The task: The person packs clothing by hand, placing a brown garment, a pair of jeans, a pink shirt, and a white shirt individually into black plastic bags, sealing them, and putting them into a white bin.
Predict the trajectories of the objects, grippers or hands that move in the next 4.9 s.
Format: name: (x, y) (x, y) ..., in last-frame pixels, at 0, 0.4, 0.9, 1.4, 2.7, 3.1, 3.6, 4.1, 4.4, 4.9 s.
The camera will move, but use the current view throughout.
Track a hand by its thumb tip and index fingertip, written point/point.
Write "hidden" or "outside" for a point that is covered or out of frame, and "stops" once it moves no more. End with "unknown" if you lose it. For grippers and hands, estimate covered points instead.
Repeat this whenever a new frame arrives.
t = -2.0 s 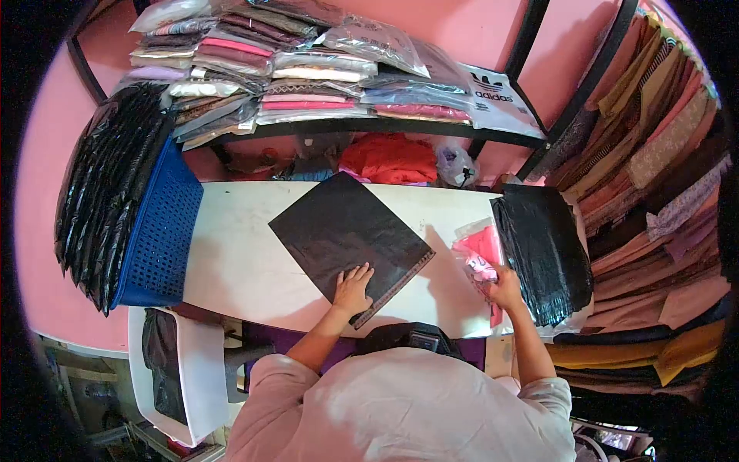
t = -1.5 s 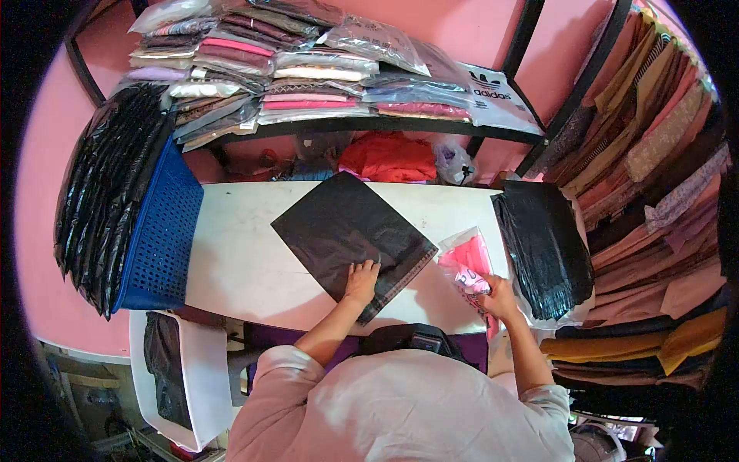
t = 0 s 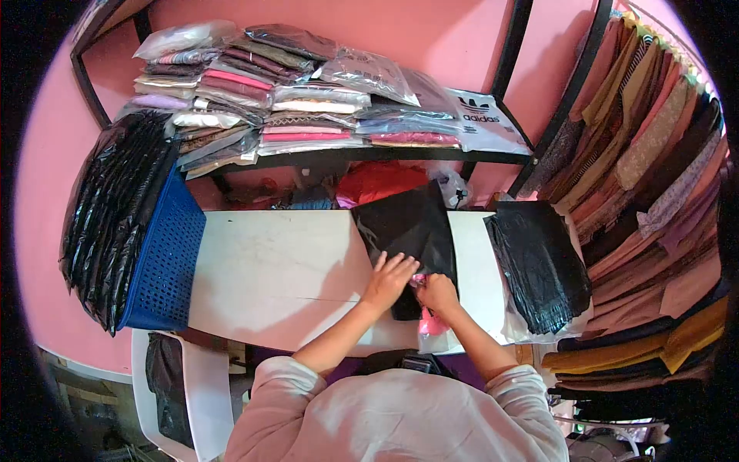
black plastic mailer bag: (408, 243) (411, 241) (418, 249) (421, 250) (431, 253) (430, 265) (431, 284) stops
pink shirt in clear plastic wrap: (430, 306) (423, 302) (412, 312) (417, 313) hidden hidden hidden hidden hidden hidden
left hand: (405, 275)/(415, 262) (411, 286)/(421, 275) (382, 302)/(393, 286) (369, 299)/(368, 290) (376, 267)/(370, 268) (376, 312)/(369, 312) (382, 339)/(371, 340) (427, 294)/(418, 271) (419, 281)/(407, 262) (380, 315)/(384, 295)
right hand: (421, 285)/(426, 284) (415, 281)/(416, 270) (439, 309)/(443, 297) (465, 297)/(465, 303) (488, 268)/(491, 270) (480, 310)/(482, 309) (479, 335)/(484, 334) (442, 293)/(453, 267) (445, 274)/(458, 251) (482, 301)/(484, 278)

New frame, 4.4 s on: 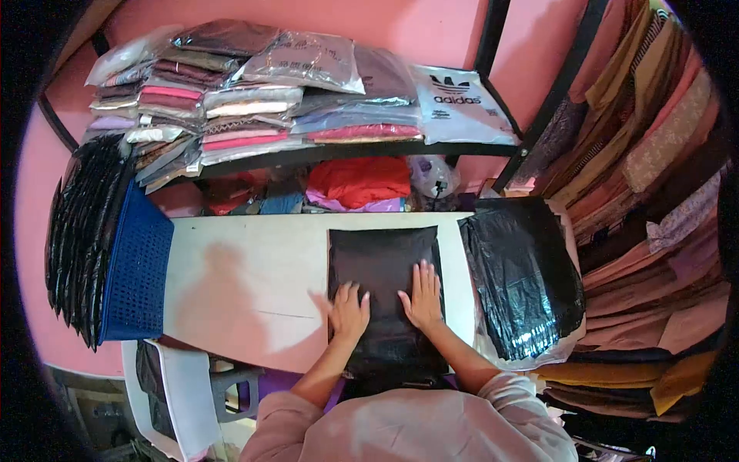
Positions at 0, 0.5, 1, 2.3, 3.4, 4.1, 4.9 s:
left hand: (369, 300)/(357, 278) (329, 333)/(332, 312) (336, 365)/(346, 342) (350, 368)/(356, 343) (339, 326)/(335, 335) (346, 352)/(340, 344) (315, 316)/(314, 311)
right hand: (399, 294)/(416, 267) (445, 324)/(447, 300) (444, 347)/(436, 338) (459, 332)/(459, 328) (449, 300)/(454, 306) (422, 352)/(413, 328) (456, 298)/(455, 297)

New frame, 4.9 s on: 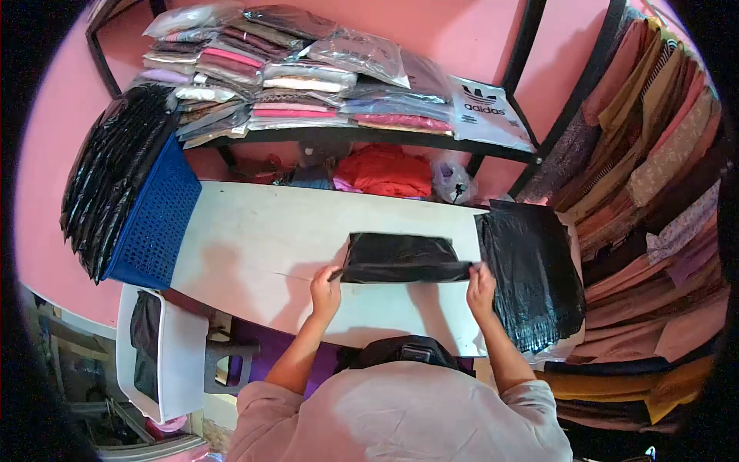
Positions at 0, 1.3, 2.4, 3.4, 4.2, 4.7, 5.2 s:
black plastic mailer bag: (404, 256) (305, 289) (192, 357) (157, 368) (149, 378) stops
left hand: (338, 275)/(338, 270) (261, 277)/(264, 279) (149, 336)/(156, 336) (134, 378)/(126, 370) (148, 375)/(139, 361) (161, 368)/(153, 358) (227, 370)/(218, 353)
right hand: (472, 271)/(471, 271) (319, 318)/(328, 307) (206, 382)/(208, 369) (161, 382)/(172, 367) (158, 385)/(150, 372) (331, 426)/(339, 422) (362, 416)/(365, 410)

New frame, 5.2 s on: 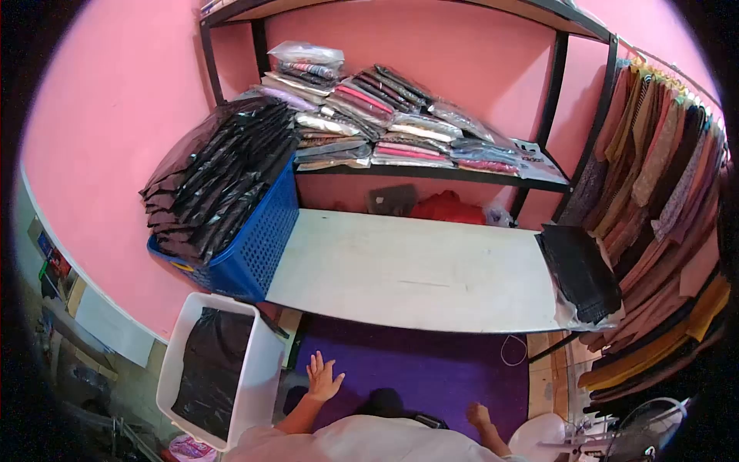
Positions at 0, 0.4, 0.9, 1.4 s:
left hand: (344, 376)/(333, 361) (395, 322)/(385, 302) (428, 297)/(423, 276) (428, 297)/(419, 281)
right hand: (466, 413)/(468, 407) (485, 337)/(492, 320) (504, 319)/(503, 308) (568, 277)/(571, 275)

